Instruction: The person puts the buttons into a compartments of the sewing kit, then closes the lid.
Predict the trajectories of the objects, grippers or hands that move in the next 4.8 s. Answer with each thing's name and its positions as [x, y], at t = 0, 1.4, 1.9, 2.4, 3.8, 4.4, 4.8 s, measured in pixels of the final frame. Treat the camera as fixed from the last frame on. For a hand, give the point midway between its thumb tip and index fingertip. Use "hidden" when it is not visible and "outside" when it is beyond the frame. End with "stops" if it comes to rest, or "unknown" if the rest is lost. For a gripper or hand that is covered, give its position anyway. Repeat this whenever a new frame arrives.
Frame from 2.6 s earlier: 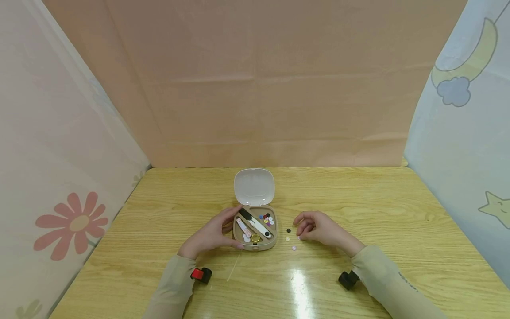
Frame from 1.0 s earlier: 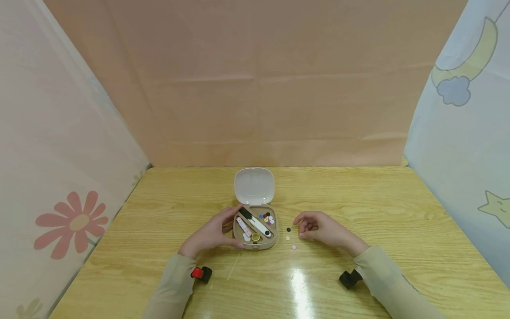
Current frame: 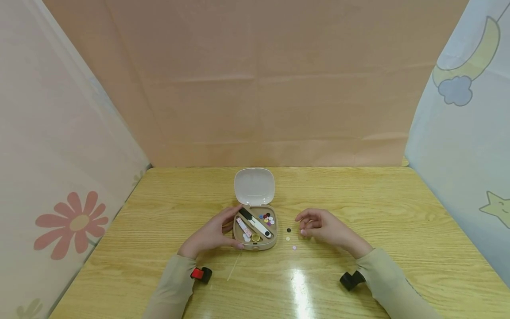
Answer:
pink button: [302, 231] [291, 220] [280, 221] [275, 223] stops
right hand: [303, 230] [294, 214] [283, 215] [278, 219] [275, 219] [278, 215] [285, 215]

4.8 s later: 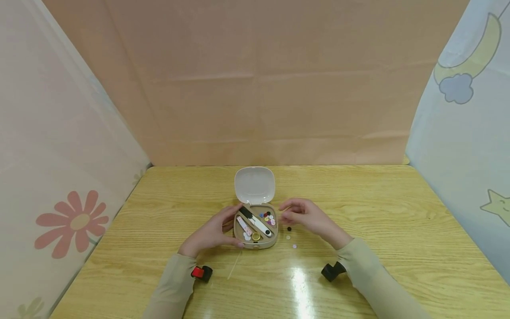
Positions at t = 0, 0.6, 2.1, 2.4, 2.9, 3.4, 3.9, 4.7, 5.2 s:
right hand: [285, 214] [295, 218] [299, 235] [298, 238] stops

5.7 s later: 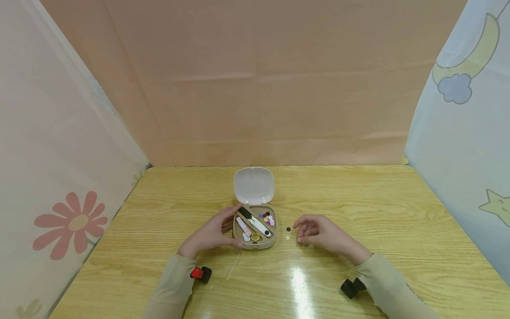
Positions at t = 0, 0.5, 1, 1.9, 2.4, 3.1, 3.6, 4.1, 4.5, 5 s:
pale lilac button: [299, 240] [300, 232] [297, 224] [284, 214] [275, 210] [265, 210] [262, 210] [260, 214] stops
right hand: [301, 238] [304, 229] [300, 220] [288, 209] [278, 206] [270, 206] [266, 206] [268, 207] [270, 206] [279, 207]

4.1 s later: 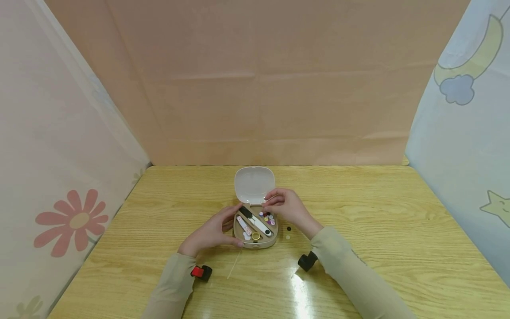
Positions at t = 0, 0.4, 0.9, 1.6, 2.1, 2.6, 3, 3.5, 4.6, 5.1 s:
right hand: [268, 206] [271, 206] [279, 206] [288, 213] [291, 217] [293, 221] [293, 223] [292, 225] [292, 227] [293, 229]

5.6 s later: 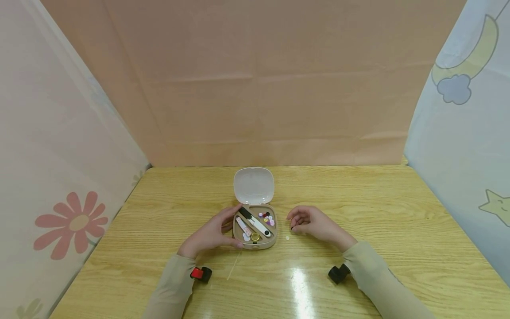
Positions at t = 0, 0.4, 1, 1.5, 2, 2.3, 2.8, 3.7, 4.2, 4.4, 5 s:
black button: [292, 229] [292, 228] [293, 220] [290, 217] [284, 212] [279, 211] [271, 215] [266, 217] stops
right hand: [294, 228] [295, 227] [296, 218] [295, 211] [289, 207] [283, 207] [276, 210] [271, 213] [271, 214] [272, 214] [280, 211]

